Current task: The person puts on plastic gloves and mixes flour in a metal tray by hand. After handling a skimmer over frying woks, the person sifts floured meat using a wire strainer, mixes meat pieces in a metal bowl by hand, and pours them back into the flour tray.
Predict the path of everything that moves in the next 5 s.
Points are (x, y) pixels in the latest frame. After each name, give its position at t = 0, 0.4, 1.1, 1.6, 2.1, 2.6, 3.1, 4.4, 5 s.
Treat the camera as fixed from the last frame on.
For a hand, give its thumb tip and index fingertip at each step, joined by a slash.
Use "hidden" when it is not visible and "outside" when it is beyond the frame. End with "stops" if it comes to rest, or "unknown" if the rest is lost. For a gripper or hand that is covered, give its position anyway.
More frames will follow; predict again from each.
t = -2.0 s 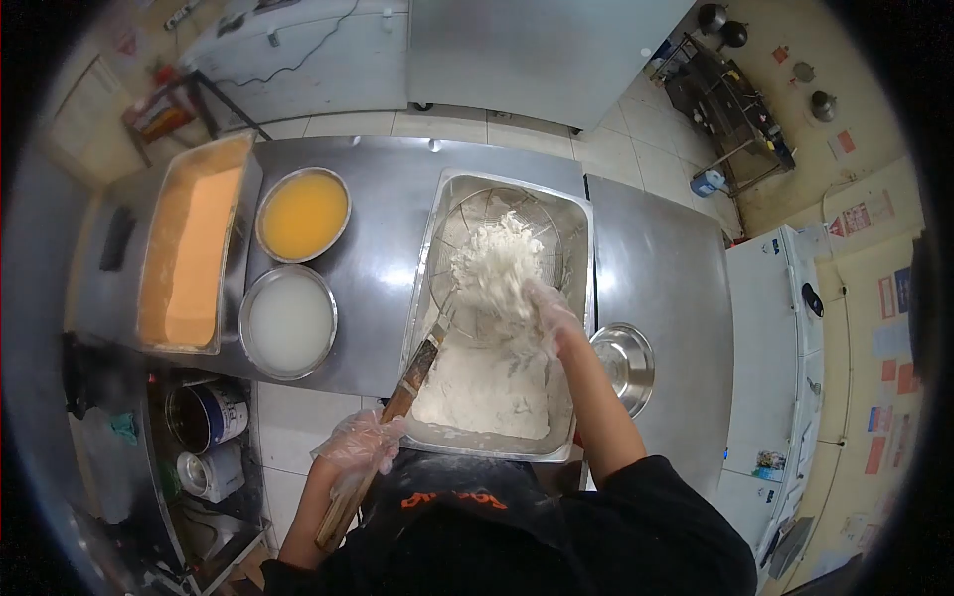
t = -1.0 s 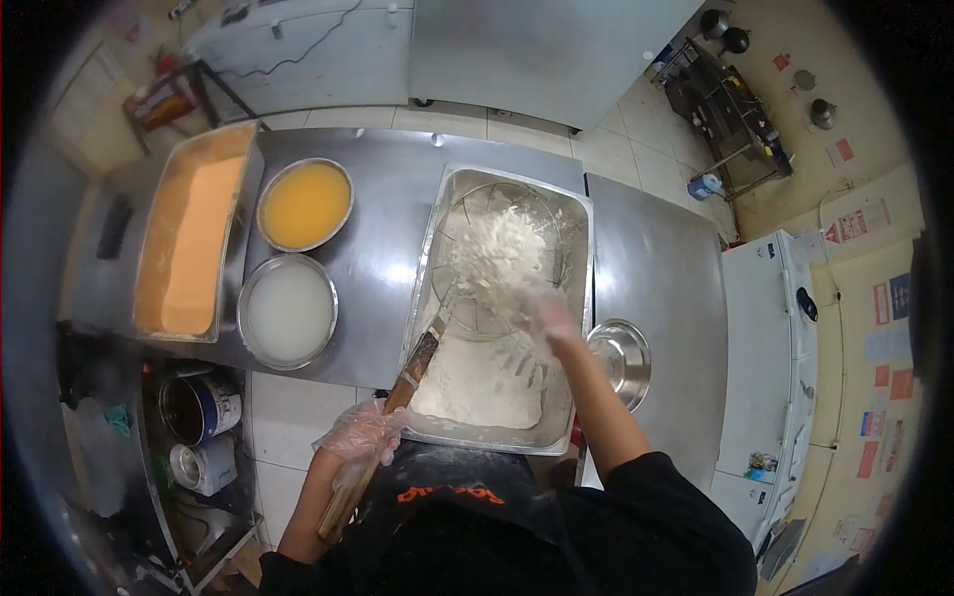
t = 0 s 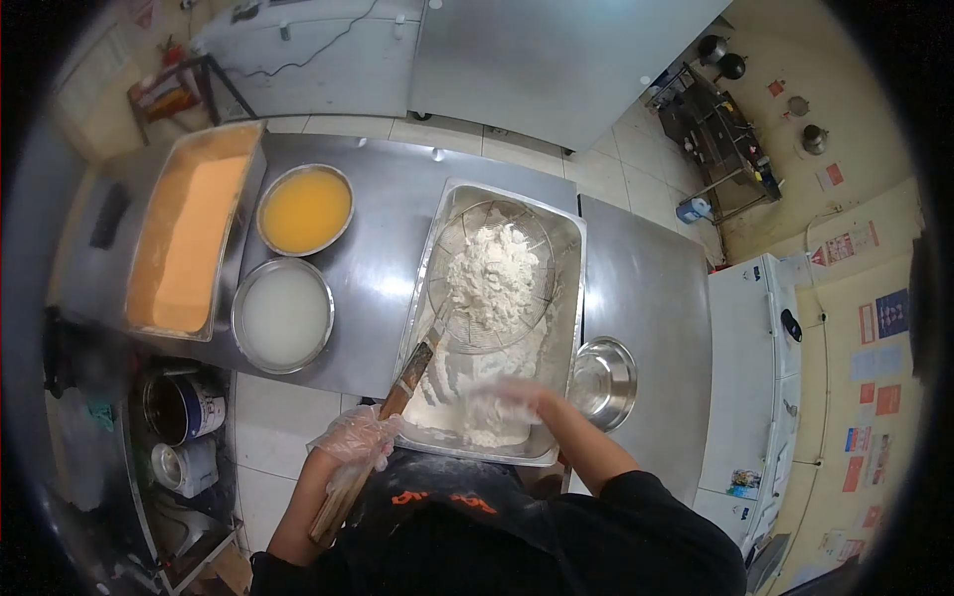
wire strainer with wooden handle: (438, 325) (444, 329) (450, 345) (480, 366) (473, 264) (459, 254) (459, 239) (476, 243) (446, 365)
pile of floured meat pieces: (495, 276) (502, 276) (516, 280) (547, 305) (544, 193) (519, 177) (517, 172) (537, 191) (439, 279)
left hand: (407, 423)/(393, 437) (411, 422)/(398, 438) (439, 418)/(422, 415) (449, 488)/(435, 442) (459, 426)/(431, 364) (459, 399)/(431, 348) (459, 373)/(425, 329) (455, 333)/(439, 339) (412, 500)/(430, 479)
right hand: (473, 392)/(469, 394) (499, 391)/(505, 379) (509, 336)/(498, 345) (477, 378)/(477, 364) (526, 263)/(521, 262) (465, 263)/(464, 247) (501, 299)/(499, 301) (576, 154)/(561, 153) (466, 356)/(437, 368)

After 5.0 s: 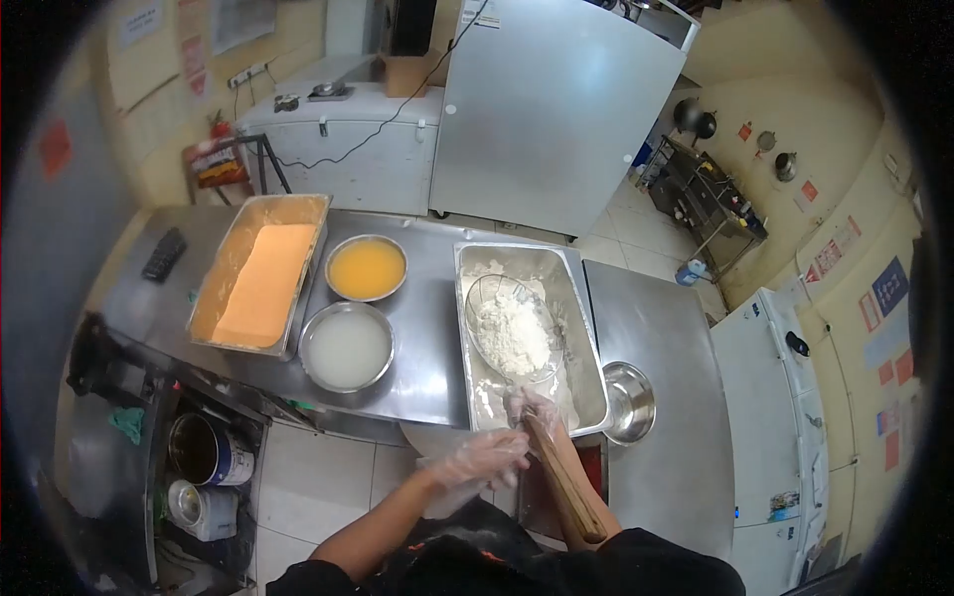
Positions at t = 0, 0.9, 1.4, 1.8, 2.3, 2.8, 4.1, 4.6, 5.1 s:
wire strainer with wooden handle: (520, 387) (572, 415) (572, 422) (574, 408) (569, 417) (561, 412) (563, 395) (562, 385) (555, 396)
pile of floured meat pieces: (513, 331) (560, 349) (561, 353) (572, 365) (563, 357) (552, 340) (562, 340) (567, 348) (558, 354)
left hand: (524, 450)/(527, 446) (374, 533)/(368, 530) (387, 559)/(375, 556) (385, 567)/(382, 564) (380, 577)/(379, 577) (373, 571)/(369, 570) (403, 542)/(397, 536) (499, 507)/(493, 503) (607, 463)/(601, 460)
right hand: (533, 381)/(514, 389) (560, 411)/(564, 421) (563, 421)/(564, 425) (572, 411)/(573, 415) (551, 407)/(555, 414) (552, 404)/(560, 410) (561, 398)/(566, 407) (566, 399)/(572, 407) (557, 398)/(557, 401)

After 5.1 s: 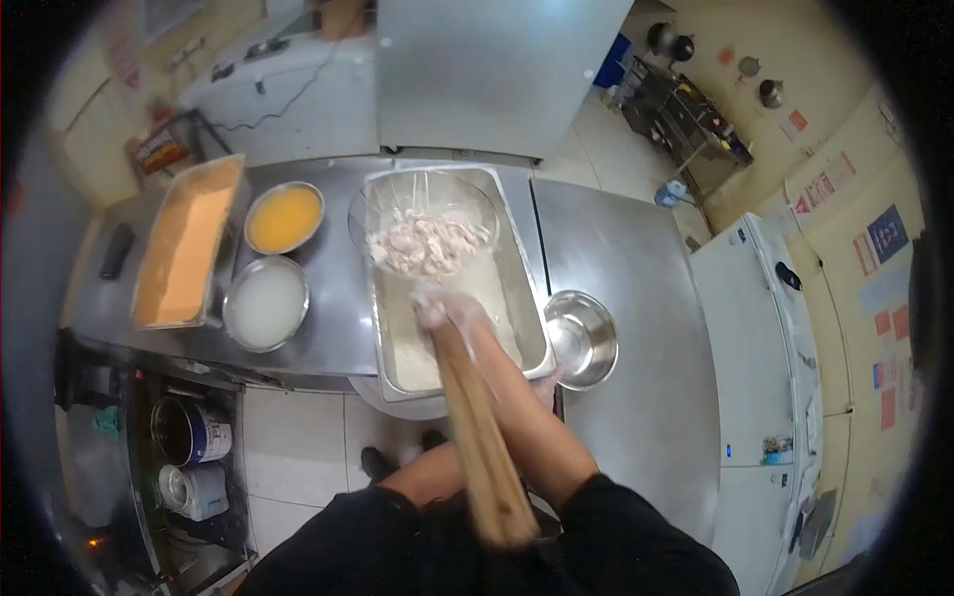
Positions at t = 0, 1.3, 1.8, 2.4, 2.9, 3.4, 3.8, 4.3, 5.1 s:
wire strainer with wooden handle: (431, 301) (452, 297) (492, 335) (544, 312) (544, 314) (551, 315) (516, 234) (210, 270) (169, 310)
steel mixing bowl: (578, 340) (485, 484) (422, 438) (423, 268) (448, 267) (435, 279) (375, 292) (180, 431) (215, 406)
pile of floured meat pieces: (428, 243) (432, 252) (436, 252) (469, 244) (466, 256) (428, 276) (381, 289) (212, 425) (252, 417)
left hand: (553, 401)/(549, 396) (448, 475)/(447, 451) (391, 452)/(385, 428) (419, 297)/(385, 295) (444, 277)/(405, 286) (410, 302)/(382, 294) (352, 344)/(357, 324) (219, 474)/(208, 458) (229, 454)/(237, 446)
right hand: (434, 305)/(434, 308) (457, 314)/(445, 315) (487, 338)/(485, 346) (539, 367)/(547, 353) (540, 364)/(549, 345) (560, 365)/(565, 336) (518, 296)/(519, 267) (186, 278)/(188, 284) (250, 314)/(261, 327)

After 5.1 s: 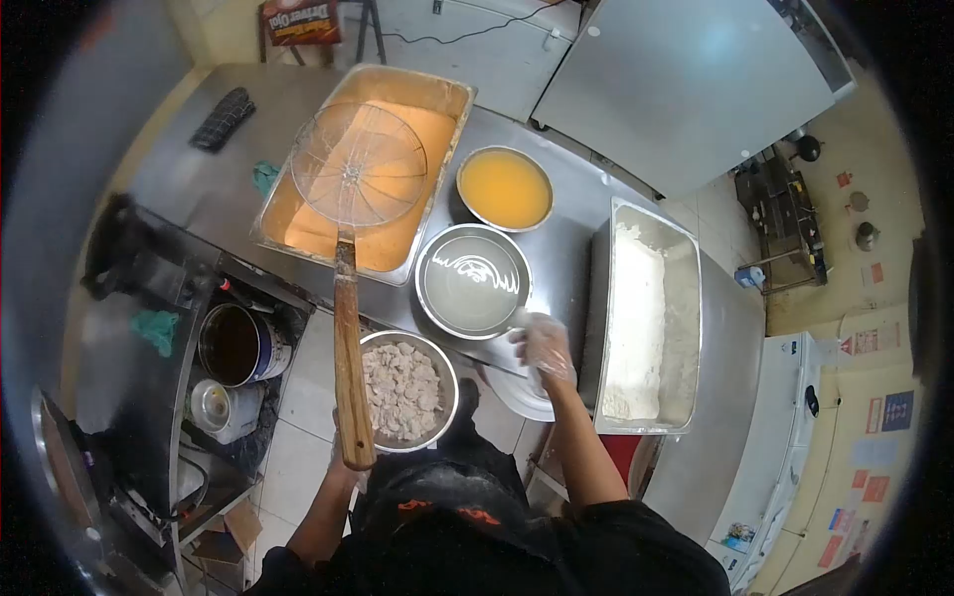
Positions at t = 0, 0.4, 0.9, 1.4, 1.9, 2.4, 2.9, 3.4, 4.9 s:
steel mixing bowl: (400, 390) (398, 380) (404, 379) (410, 375) (438, 360) (448, 352) (444, 349) (444, 348) (435, 348)
steel bowl of cloudy water: (473, 280) (473, 281) (472, 283) (492, 289) (511, 297) (514, 299) (515, 301) (513, 299) (502, 291)
pile of floured meat pieces: (401, 390) (397, 379) (404, 379) (410, 373) (438, 362) (442, 357) (440, 353) (438, 351) (431, 351)
left hand: (361, 428)/(367, 416) (366, 425)/(370, 412) (382, 429)/(383, 422) (375, 422)/(375, 405) (408, 395)/(391, 365) (419, 387)/(398, 358) (416, 381)/(397, 355) (417, 384)/(396, 355) (402, 383)/(391, 354)
right hand: (515, 315)/(509, 327) (502, 317)/(497, 321) (502, 314)/(497, 313) (523, 325)/(518, 327) (544, 338)/(543, 345) (550, 336)/(553, 337) (550, 338)/(554, 336) (550, 341)/(546, 337) (537, 334)/(530, 338)

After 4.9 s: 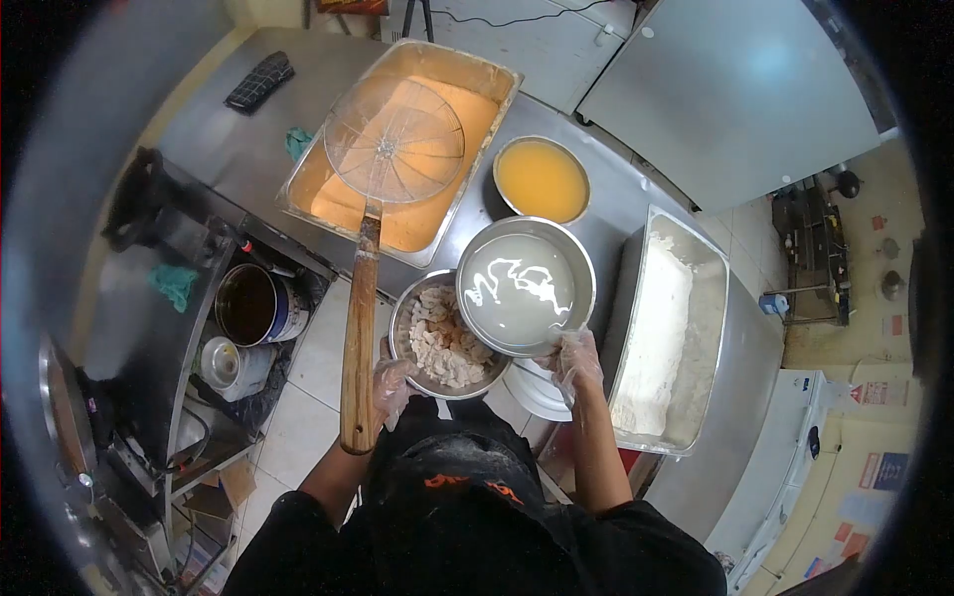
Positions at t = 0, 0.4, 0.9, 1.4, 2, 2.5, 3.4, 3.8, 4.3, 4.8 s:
steel mixing bowl: (450, 335) (446, 338) (446, 336) (428, 366) (491, 416) (621, 500) (666, 511) stops
steel bowl of cloudy water: (526, 286) (527, 281) (524, 284) (513, 268) (500, 265) stops
rectangular metal tray of white flour: (668, 331) (668, 331) (668, 331) (668, 331) (668, 331) (668, 331) (668, 331) (658, 348) (649, 339) (664, 353)
pile of floured meat pieces: (446, 338) (444, 341) (441, 341) (425, 364) (493, 416) (629, 502) (668, 511) (662, 502) (668, 510) (661, 506)
left hand: (412, 368)/(405, 336) (406, 369)/(403, 340) (410, 369)/(408, 342) (372, 396)/(378, 378) (453, 427)/(455, 391) (611, 498)/(610, 472) (669, 503)/(665, 480) (666, 457)/(654, 449) (630, 432)/(624, 430) (643, 451)/(636, 448)
right hand: (556, 335)/(548, 338) (558, 332)/(548, 333) (555, 334)/(547, 334) (536, 316)/(532, 314) (557, 407)/(543, 401) (657, 524)/(662, 513) (679, 516)/(679, 513) (664, 509)/(664, 503) (668, 519)/(674, 512) (667, 501)/(669, 497)

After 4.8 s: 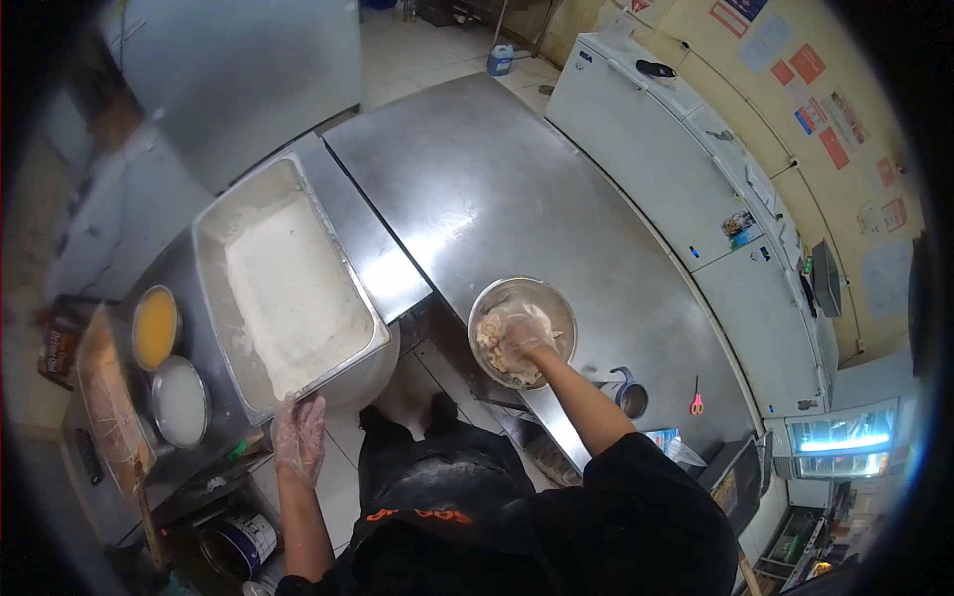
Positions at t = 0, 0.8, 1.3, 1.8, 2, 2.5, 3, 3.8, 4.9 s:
left hand: (287, 397)/(302, 392) (322, 393)/(329, 389) (327, 399)/(330, 395) (335, 395)/(338, 390) (333, 399)/(335, 395) (343, 385)/(346, 379) (347, 388)/(349, 383) (345, 502)/(344, 495) (343, 536)/(338, 529)
right hand: (506, 328)/(507, 320) (527, 320)/(529, 314) (515, 329)/(515, 320) (526, 316)/(525, 315) (520, 334)/(512, 308) (538, 317)/(541, 317) (528, 330)/(530, 318) (522, 325)/(528, 321) (517, 347)/(523, 330)

